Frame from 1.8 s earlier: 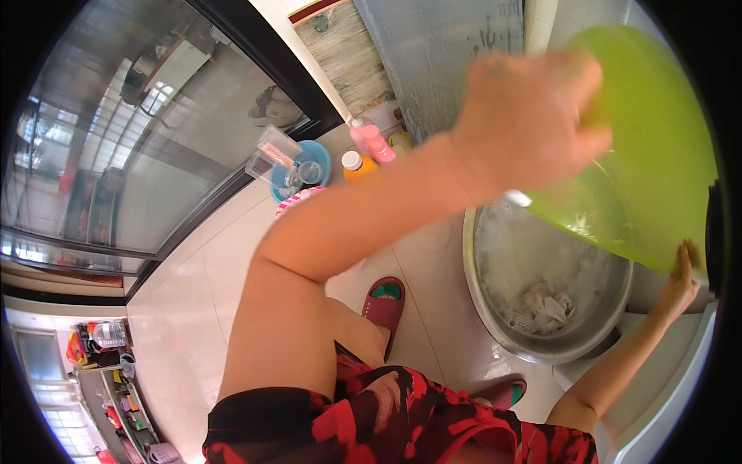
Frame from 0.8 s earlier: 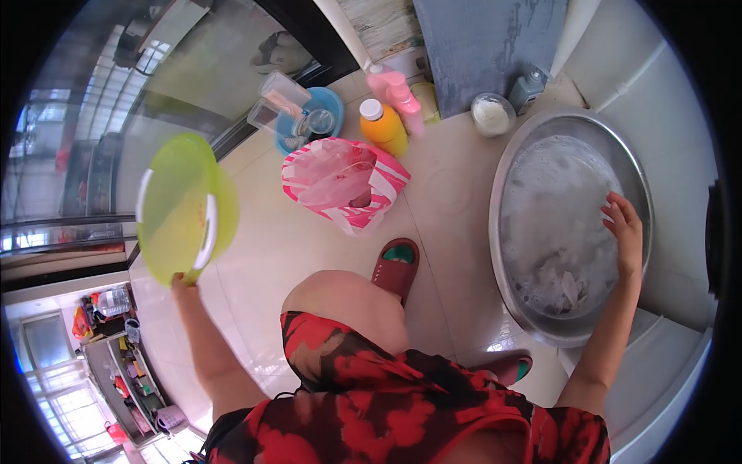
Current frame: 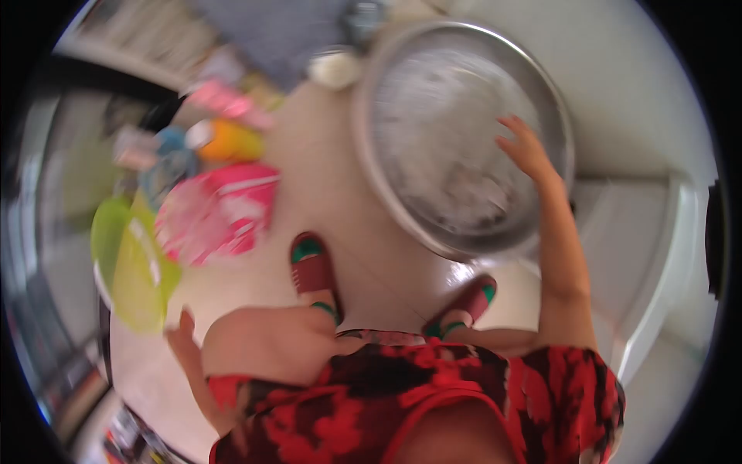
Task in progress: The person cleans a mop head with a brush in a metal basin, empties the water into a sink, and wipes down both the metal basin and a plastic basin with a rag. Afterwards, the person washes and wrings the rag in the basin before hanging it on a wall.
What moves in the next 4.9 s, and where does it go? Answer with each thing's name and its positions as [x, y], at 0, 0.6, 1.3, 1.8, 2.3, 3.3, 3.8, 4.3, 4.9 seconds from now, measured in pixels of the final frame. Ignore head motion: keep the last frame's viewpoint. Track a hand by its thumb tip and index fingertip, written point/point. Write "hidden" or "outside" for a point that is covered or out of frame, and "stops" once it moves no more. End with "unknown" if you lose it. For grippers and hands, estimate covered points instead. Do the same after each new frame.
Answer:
white rag: [475, 197] [486, 179] [481, 161] [458, 151] [478, 131] [468, 152] [462, 152] [477, 155] [549, 150]
left hand: [152, 310]/[158, 302] [369, 102]/[371, 97] [441, 134]/[437, 128] [444, 137]/[434, 132] [451, 117]/[468, 133] [443, 128]/[448, 137] [449, 124]/[459, 143] [454, 135]/[446, 128] [486, 130]/[479, 116]
right hand: [497, 140]/[499, 119] [480, 159]/[485, 141] [501, 174]/[499, 170] [452, 156]/[463, 144] [452, 135]/[452, 144] [473, 140]/[481, 138] [447, 154]/[452, 149] [483, 158]/[479, 153] [564, 137]/[568, 122]

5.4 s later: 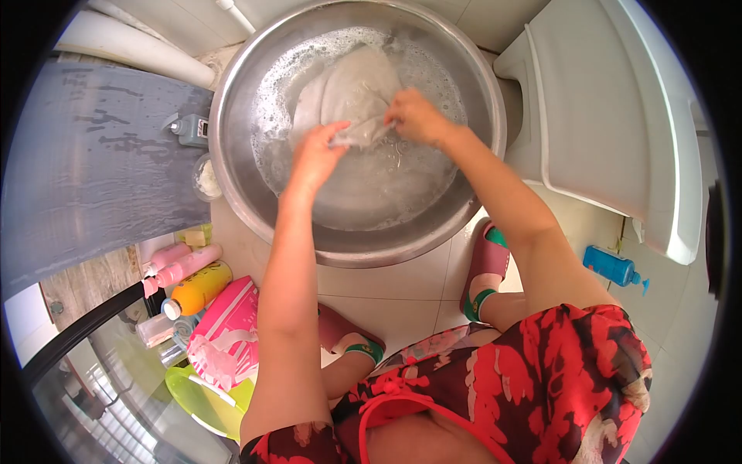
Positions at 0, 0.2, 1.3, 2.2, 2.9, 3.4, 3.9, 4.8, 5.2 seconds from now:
white rag: [348, 99] [345, 127] [360, 155] [347, 122] [365, 152] [351, 146] [340, 173] [350, 149] hidden
left hand: [344, 148]/[345, 127] [353, 197]/[357, 181] [306, 131]/[312, 143] [296, 130]/[349, 127] [353, 147]/[379, 144] [381, 162]/[376, 161] [363, 161]/[343, 166] [340, 141]/[342, 133] [338, 144]/[337, 140]
right hand: [401, 125]/[390, 123] [409, 173]/[401, 171] [380, 146]/[375, 132] [355, 126]/[340, 134] [369, 127]/[338, 119] [342, 125]/[327, 113] [362, 151]/[314, 145] [353, 156]/[355, 158] [337, 177]/[340, 173]

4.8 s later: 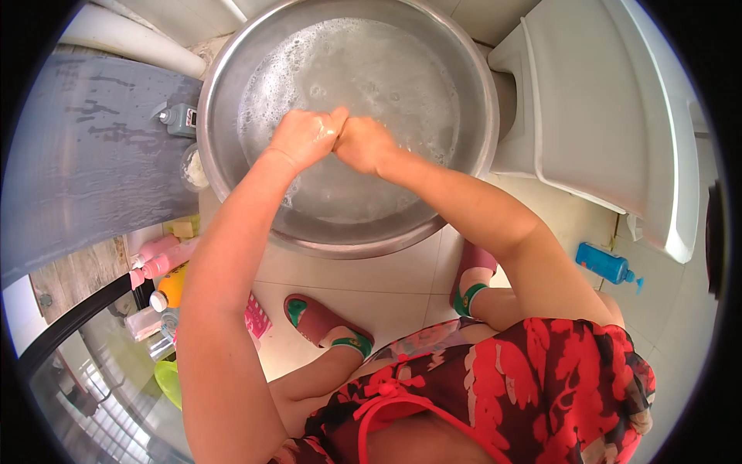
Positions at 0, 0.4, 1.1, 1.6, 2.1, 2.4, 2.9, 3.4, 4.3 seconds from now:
white rag: [337, 137] hidden hidden [304, 120] hidden hidden hidden hidden hidden
left hand: [328, 129]/[330, 121] [325, 132]/[324, 127] [319, 126]/[316, 121] [301, 135]/[291, 115] unknown
right hand: [341, 144]/[342, 146] [323, 165]/[326, 160] [312, 153]/[318, 144] [301, 112]/[311, 106] unknown

